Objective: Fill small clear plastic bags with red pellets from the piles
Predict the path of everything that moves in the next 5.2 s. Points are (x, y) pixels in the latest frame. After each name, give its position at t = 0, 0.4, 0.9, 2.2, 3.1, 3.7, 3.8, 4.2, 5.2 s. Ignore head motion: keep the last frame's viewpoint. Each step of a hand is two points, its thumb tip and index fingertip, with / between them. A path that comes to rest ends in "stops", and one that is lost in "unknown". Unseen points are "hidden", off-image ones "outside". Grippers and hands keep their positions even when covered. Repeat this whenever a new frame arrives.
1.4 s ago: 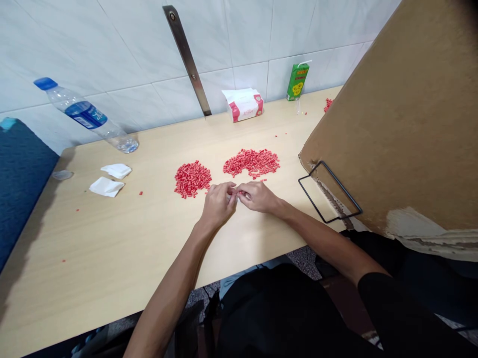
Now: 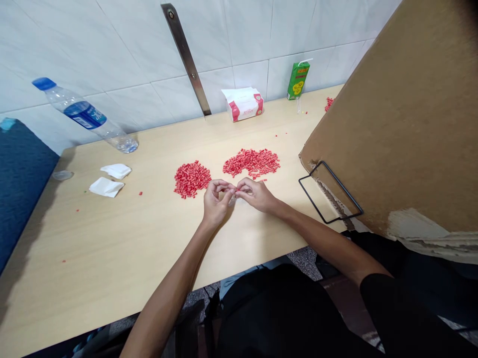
left hand: (236, 190)/(226, 185) (236, 190)/(225, 186) (236, 191)/(227, 185) (239, 193)/(237, 192) stops
right hand: (235, 196)/(238, 191) (234, 196)/(239, 190) (237, 188)/(240, 187) stops

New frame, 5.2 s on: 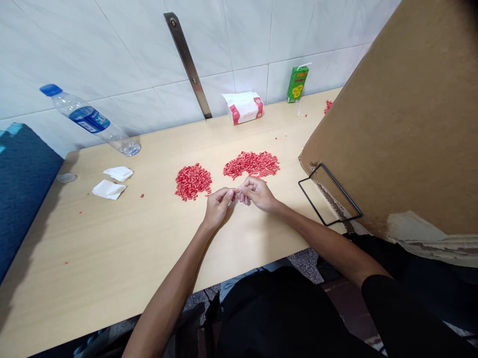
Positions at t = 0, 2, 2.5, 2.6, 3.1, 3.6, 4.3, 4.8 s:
right hand: (237, 188)/(242, 192) (254, 180)/(255, 181) (255, 175)/(254, 175) (255, 174)/(254, 174) (252, 178)/(250, 179) (250, 179)/(248, 180) (244, 185)/(247, 185) (239, 192)/(243, 191)

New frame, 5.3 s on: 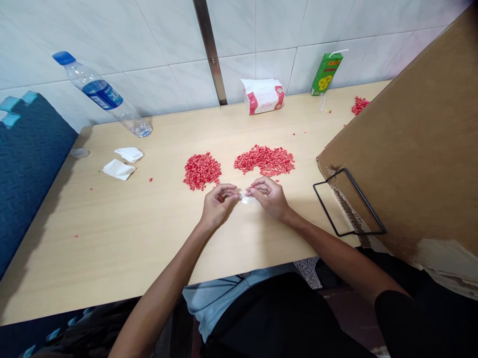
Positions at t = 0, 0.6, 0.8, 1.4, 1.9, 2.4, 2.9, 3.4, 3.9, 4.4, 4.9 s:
left hand: (241, 196)/(235, 189) (243, 198)/(237, 190) (243, 200)/(237, 190) (243, 201)/(237, 189) (244, 203)/(240, 191) (244, 203)/(240, 191) (245, 203)/(240, 192) (244, 203)/(241, 192) (244, 203)/(242, 193) (248, 204)/(246, 200) (248, 201)/(250, 198)
right hand: (249, 189)/(254, 188) (247, 193)/(250, 192) (247, 193)/(248, 196) (247, 193)/(251, 200) stops

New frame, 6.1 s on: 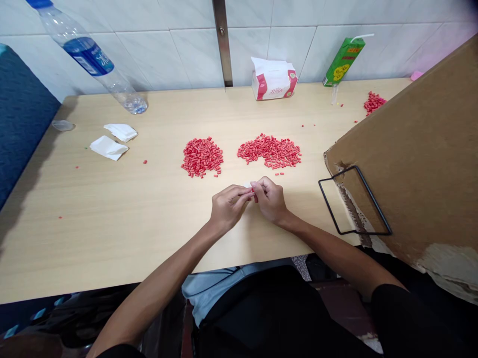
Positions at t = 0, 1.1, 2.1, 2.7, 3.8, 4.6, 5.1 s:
left hand: (251, 193)/(253, 194) (255, 197)/(253, 187) (236, 182)/(234, 181) (228, 180)/(228, 174) (238, 174)/(238, 171) (240, 178)/(241, 174) (244, 180)/(248, 178)
right hand: (253, 183)/(256, 195) (252, 183)/(257, 194) (261, 175)/(260, 183) (277, 174)/(276, 176) (252, 162)/(250, 163) (245, 179)/(246, 180) (246, 177)/(247, 179)

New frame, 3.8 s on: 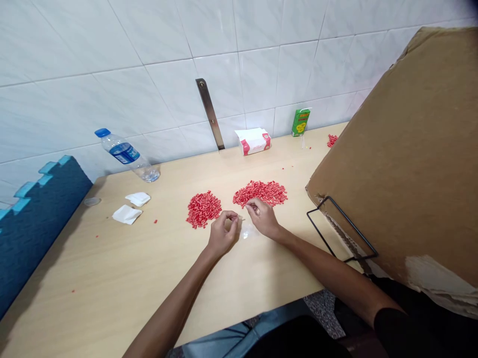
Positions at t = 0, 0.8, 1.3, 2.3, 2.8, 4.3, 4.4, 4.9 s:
left hand: (237, 220)/(237, 217) (238, 223)/(239, 219) (242, 224)/(245, 222) (237, 222)/(239, 222) (239, 221)/(240, 222) (240, 224)/(238, 216) (240, 224)/(239, 217) (239, 224)/(242, 219)
right hand: (247, 207)/(246, 208) (243, 223)/(244, 224) (244, 221)/(245, 223) (245, 220)/(244, 220) (241, 222)/(240, 225) (242, 219)/(243, 221) stops

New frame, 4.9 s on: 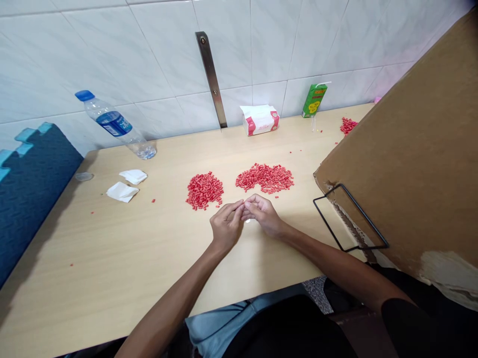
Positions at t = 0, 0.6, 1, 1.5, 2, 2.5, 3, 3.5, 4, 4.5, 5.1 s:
left hand: (242, 207)/(245, 202) (242, 208)/(245, 203) (243, 208)/(245, 203) (216, 192)/(217, 191) (239, 206)/(240, 207) (248, 223)/(249, 216) (246, 215)/(245, 218) (247, 213)/(243, 209) (246, 211)/(246, 211) (241, 209)/(241, 207) (241, 208)/(240, 204)
right hand: (245, 203)/(245, 206) (245, 203)/(246, 206) (245, 203)/(247, 203) (267, 183)/(267, 186) (261, 192)/(263, 190) (264, 185)/(262, 187) (262, 190)/(260, 191) (265, 196)/(262, 194) (258, 199)/(259, 197) (257, 200)/(258, 199) (251, 207)/(252, 206)

